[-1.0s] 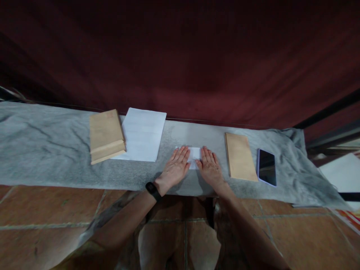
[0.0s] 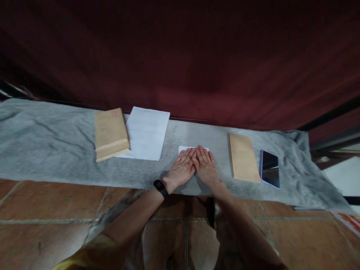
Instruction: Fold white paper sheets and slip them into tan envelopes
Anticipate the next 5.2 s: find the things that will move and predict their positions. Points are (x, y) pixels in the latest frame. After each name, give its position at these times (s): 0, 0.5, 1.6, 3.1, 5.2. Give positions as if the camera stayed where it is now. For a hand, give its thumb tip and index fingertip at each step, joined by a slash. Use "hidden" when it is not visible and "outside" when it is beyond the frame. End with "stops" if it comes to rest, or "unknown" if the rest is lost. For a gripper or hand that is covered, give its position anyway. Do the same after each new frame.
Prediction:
left hand: (194, 165)/(197, 154) (194, 162)/(193, 150) (192, 162)/(190, 149) (195, 164)/(193, 152) unknown
right hand: (195, 161)/(196, 150) (197, 160)/(200, 149) (202, 161)/(206, 149) (199, 159)/(202, 148) (205, 155)/(202, 150)

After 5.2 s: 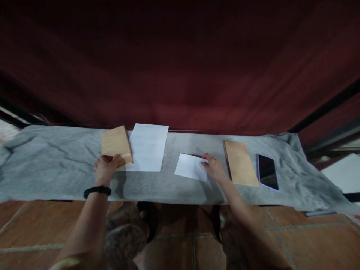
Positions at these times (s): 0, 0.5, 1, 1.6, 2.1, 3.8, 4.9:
tan envelope: hidden (119, 146) (118, 146) (115, 146) (155, 153) (177, 172) (169, 159)
right hand: (203, 163)/(200, 159) (202, 164)/(199, 160) (202, 163)/(198, 159) (202, 164)/(198, 160) (192, 159)/(189, 157) (196, 166)/(196, 167) (204, 160)/(206, 161)

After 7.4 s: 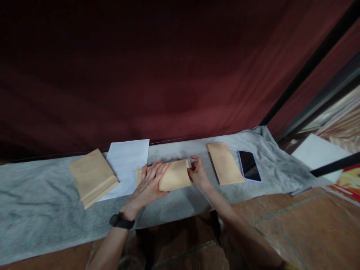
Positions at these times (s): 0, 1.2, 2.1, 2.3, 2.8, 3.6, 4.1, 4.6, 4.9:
tan envelope: (168, 176) (172, 163) (175, 173) (175, 173) (175, 173) (174, 173) stops
left hand: (165, 190)/(167, 164) (175, 185)/(172, 176) (177, 175)/(178, 166) (183, 165)/(184, 156) (185, 175)/(186, 164) (177, 198)/(183, 192) (174, 199)/(182, 194) (172, 198)/(177, 196) (166, 198)/(169, 201)
right hand: (186, 169)/(188, 161) (189, 176)/(189, 171) (179, 188)/(176, 177) (179, 191)/(176, 179) (185, 180)/(180, 182) (172, 176)/(167, 168) (169, 171)/(166, 162) (176, 194)/(171, 184) (181, 199)/(178, 196)

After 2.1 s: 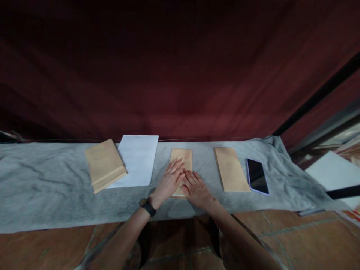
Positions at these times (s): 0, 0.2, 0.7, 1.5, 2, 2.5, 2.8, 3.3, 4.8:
tan envelope: (181, 172) (180, 172) (180, 172) (179, 172) (178, 173) (177, 171) (177, 172) (178, 172) (187, 168)
left hand: (182, 174)/(184, 165) (189, 165)/(191, 157) (190, 175)/(191, 164) (180, 197)/(187, 191) (177, 197)/(185, 193) (175, 196)/(180, 194) (170, 195)/(172, 199) (167, 192)/(173, 189) (184, 189)/(183, 177)
right hand: (183, 187)/(181, 176) (183, 190)/(181, 178) (189, 181)/(184, 182) (177, 174)/(173, 166) (174, 169)/(172, 160) (179, 193)/(176, 182) (184, 199)/(180, 195) (179, 201)/(176, 192) (185, 183)/(181, 186)

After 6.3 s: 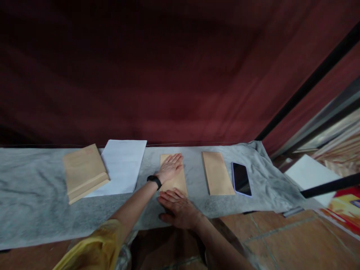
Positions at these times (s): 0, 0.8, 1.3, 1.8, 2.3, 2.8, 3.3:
left hand: (182, 166)/(184, 158) (181, 184)/(186, 173) (185, 207)/(188, 194) (180, 213)/(184, 206) (181, 167)/(181, 159) (183, 181)/(184, 168) (184, 206)/(189, 193)
right hand: (160, 219)/(157, 200) (170, 201)/(166, 210) (182, 181)/(174, 184) (176, 191)/(171, 183) (170, 210)/(163, 199) (177, 198)/(171, 199) (191, 183)/(186, 180)

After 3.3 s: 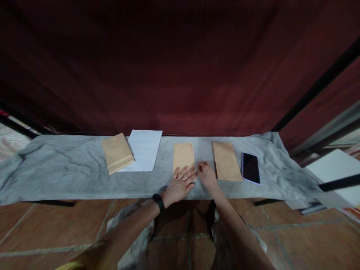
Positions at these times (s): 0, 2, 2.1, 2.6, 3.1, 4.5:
tan envelope: (184, 161) (225, 158) stops
flat white paper sheet: (142, 151) (142, 151) (142, 151) (142, 151) (142, 151) (171, 164)
left hand: (193, 185)/(197, 175) (216, 168)/(217, 165) (208, 168)/(209, 163) (121, 160)/(108, 162) (119, 162)/(120, 163) (190, 176)/(192, 179)
right hand: (200, 168)/(196, 165) (221, 164)/(219, 159) (221, 165)/(221, 159) (211, 162)/(209, 156) (198, 165)/(194, 160) (191, 161)/(189, 157)

